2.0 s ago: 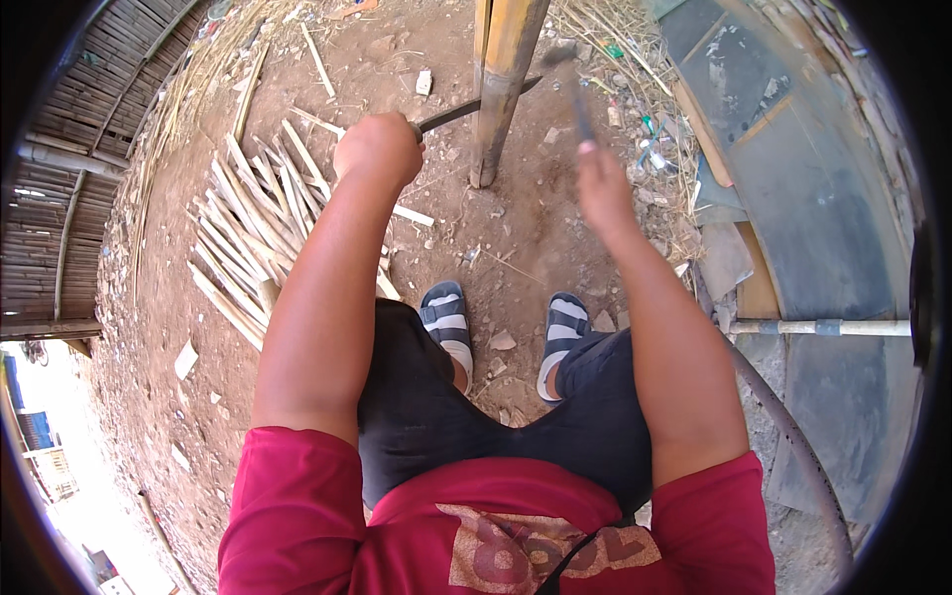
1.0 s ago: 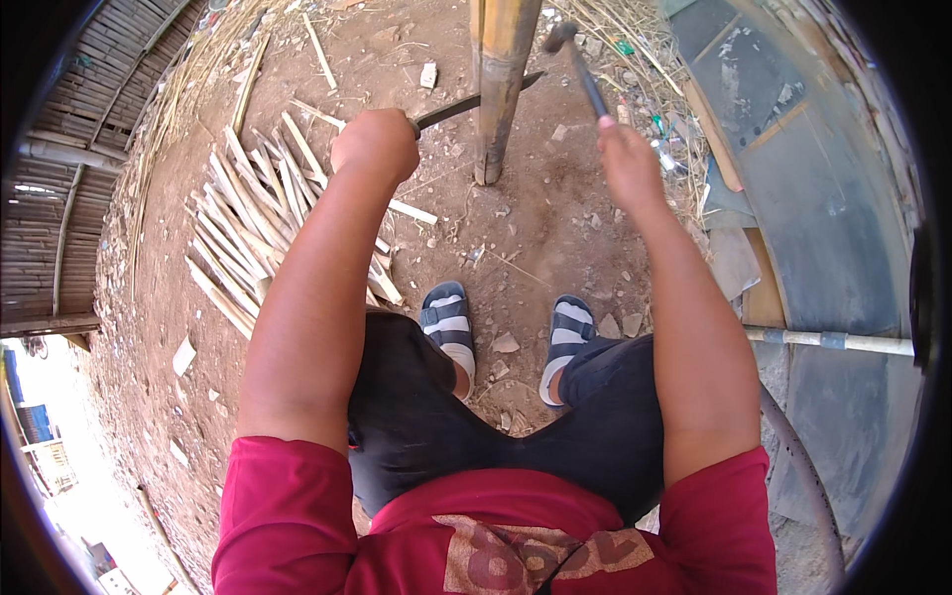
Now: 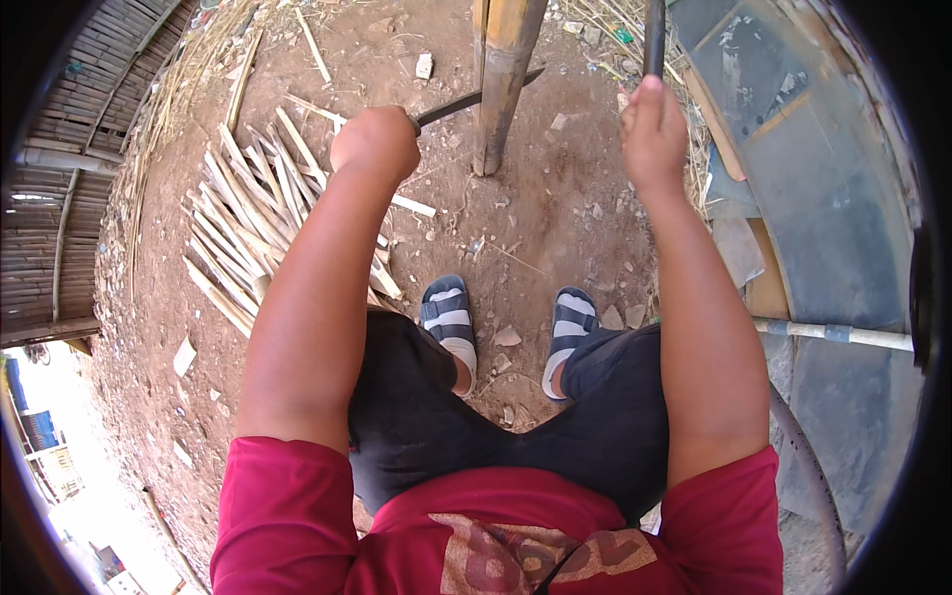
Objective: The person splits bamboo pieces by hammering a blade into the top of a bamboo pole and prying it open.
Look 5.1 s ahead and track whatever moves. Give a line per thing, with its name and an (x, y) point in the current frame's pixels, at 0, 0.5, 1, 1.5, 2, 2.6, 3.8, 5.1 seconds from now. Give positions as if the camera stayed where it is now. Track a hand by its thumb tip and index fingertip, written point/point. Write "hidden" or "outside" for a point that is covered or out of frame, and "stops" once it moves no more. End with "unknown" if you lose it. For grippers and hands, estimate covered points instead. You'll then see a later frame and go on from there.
metal hammer: (654, 33) (579, 83) (557, 92) (580, 52) (610, 23) (549, 91) (564, 74) (585, 57)
thick bamboo pole: (501, 74) (506, 73) (504, 58) (504, 19) (503, 30) (505, 38) (501, 45) (498, 49)
left hand: (404, 146)/(394, 142) (411, 140)/(399, 138) (402, 141)/(396, 140) (399, 132)/(398, 127) (404, 125)/(401, 123) (408, 124)/(407, 121) (411, 130)/(407, 128) (414, 135)/(407, 134)
right hand: (636, 85)/(619, 105) (589, 136)/(590, 159) (581, 131)/(587, 158) (598, 99)/(589, 126) (614, 85)/(601, 116) (567, 124)/(575, 148) (575, 117)/(579, 141) (593, 106)/(590, 111)

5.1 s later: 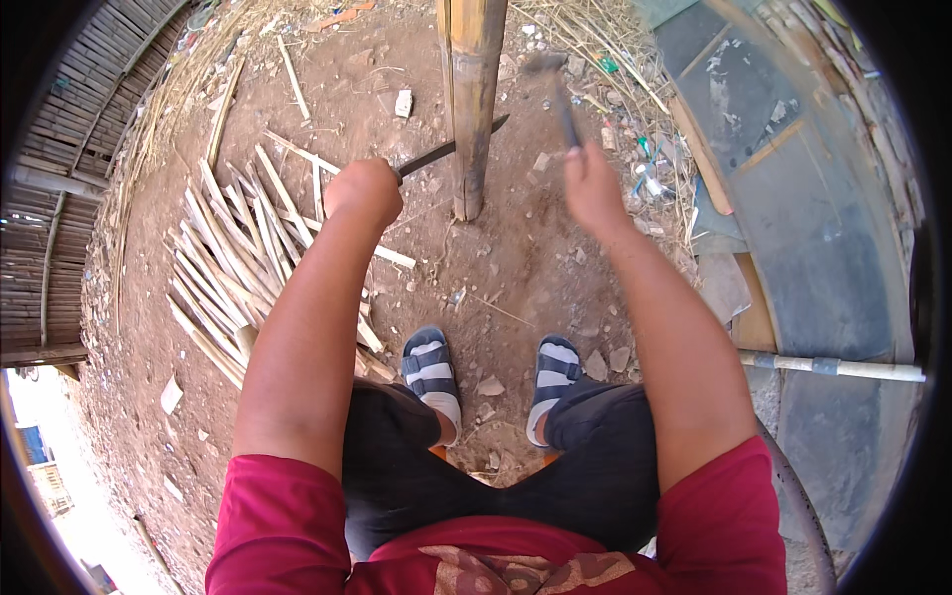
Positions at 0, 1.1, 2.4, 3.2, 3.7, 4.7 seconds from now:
metal hammer: (564, 101) (522, 130) (529, 118) (534, 151) (552, 103) (563, 86)
right hand: (572, 155)/(569, 160) (544, 153)/(558, 170) (540, 152)/(548, 165) (552, 182)/(562, 190) (559, 138)/(569, 155) (552, 138)/(562, 152)

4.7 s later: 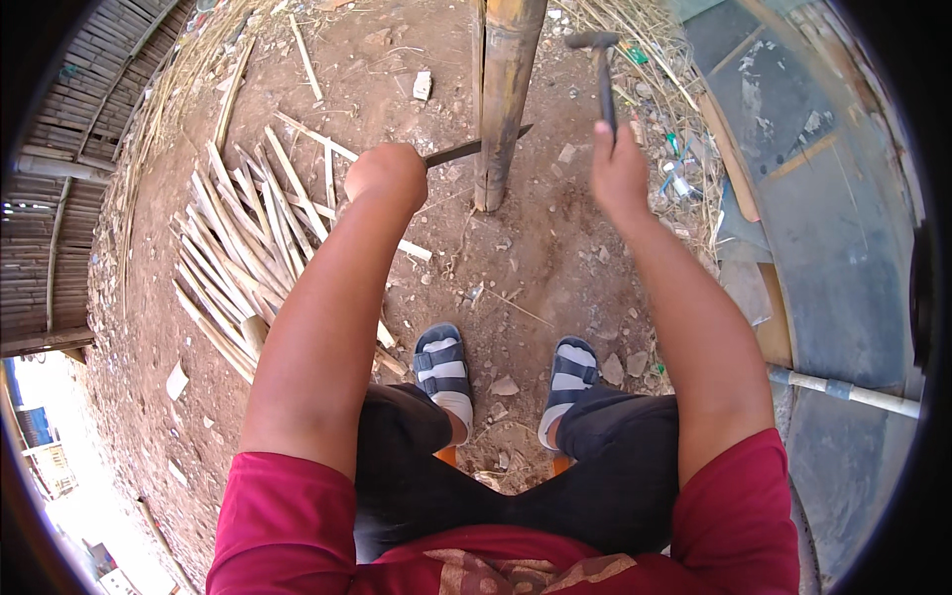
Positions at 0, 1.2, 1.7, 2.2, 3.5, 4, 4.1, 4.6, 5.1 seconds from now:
metal hammer: (604, 77) (605, 90) (553, 145) (576, 114) (588, 87) (608, 74) (565, 121) (553, 160) (567, 118)
right hand: (590, 132)/(598, 148) (593, 137)/(596, 153) (576, 161)/(586, 175) (582, 157)/(587, 175) (588, 134)/(592, 157) (590, 132)/(592, 151) (568, 156)/(574, 174) (568, 177)/(577, 192) (573, 160)/(577, 176)

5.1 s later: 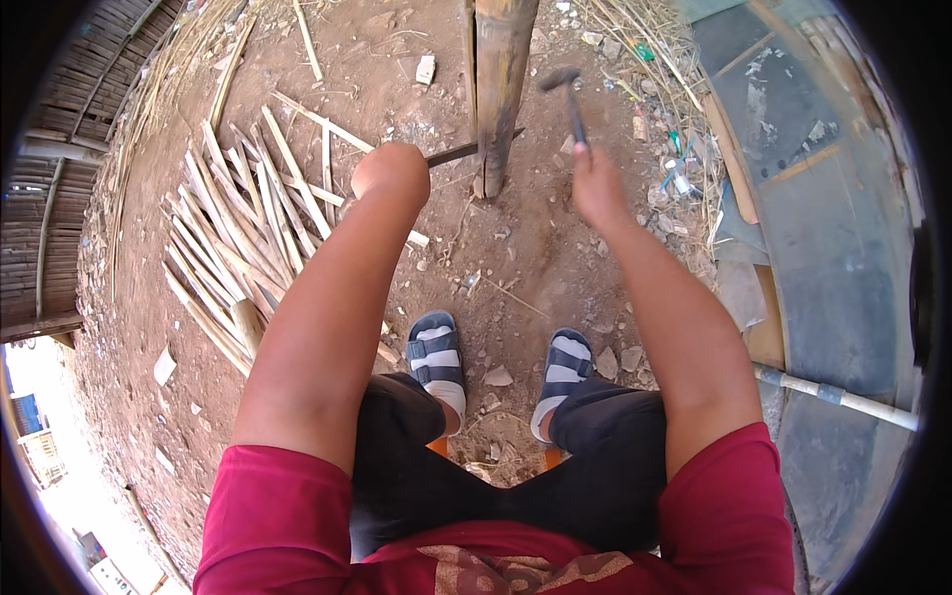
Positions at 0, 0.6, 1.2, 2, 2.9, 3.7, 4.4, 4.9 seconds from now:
metal hammer: (574, 107) (594, 96) (578, 110) (558, 129) (559, 157) (553, 127) (593, 74) (589, 76)
thick bamboo pole: (498, 89) (505, 93) (503, 90) (519, 88) (513, 85) (507, 89) stops
right hand: (578, 149)/(581, 166) (587, 146)/(593, 155) (585, 145)/(590, 162) (574, 152)/(582, 167) (575, 185)/(581, 199) (572, 156)/(576, 167) (592, 122)/(592, 139) (589, 126)/(579, 140)

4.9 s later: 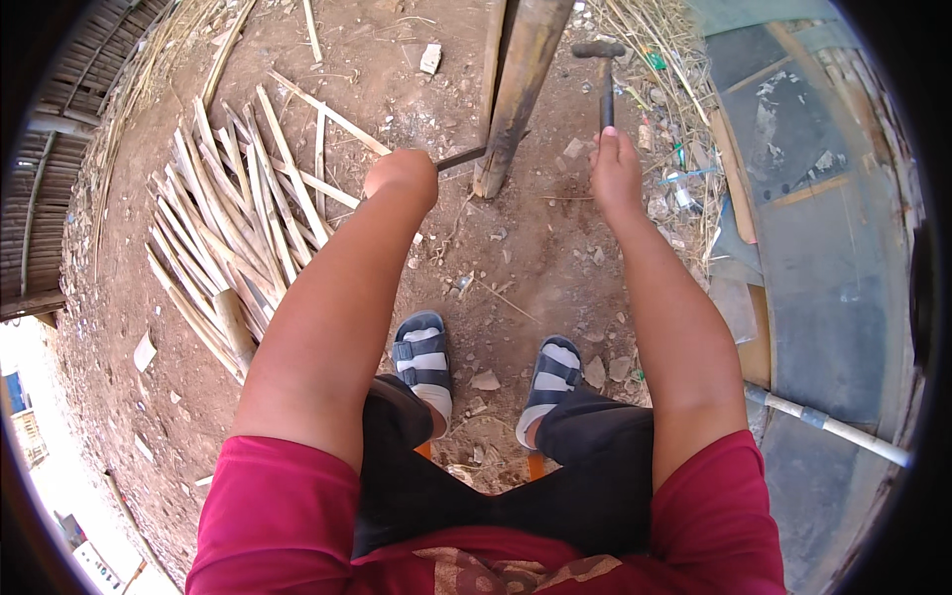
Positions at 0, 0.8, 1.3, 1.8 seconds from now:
metal hammer: (607, 83) (583, 112) (616, 89) (601, 110)
right hand: (601, 134)/(589, 147) (589, 150)/(585, 167) (612, 138)/(606, 154) (598, 154)/(595, 171)

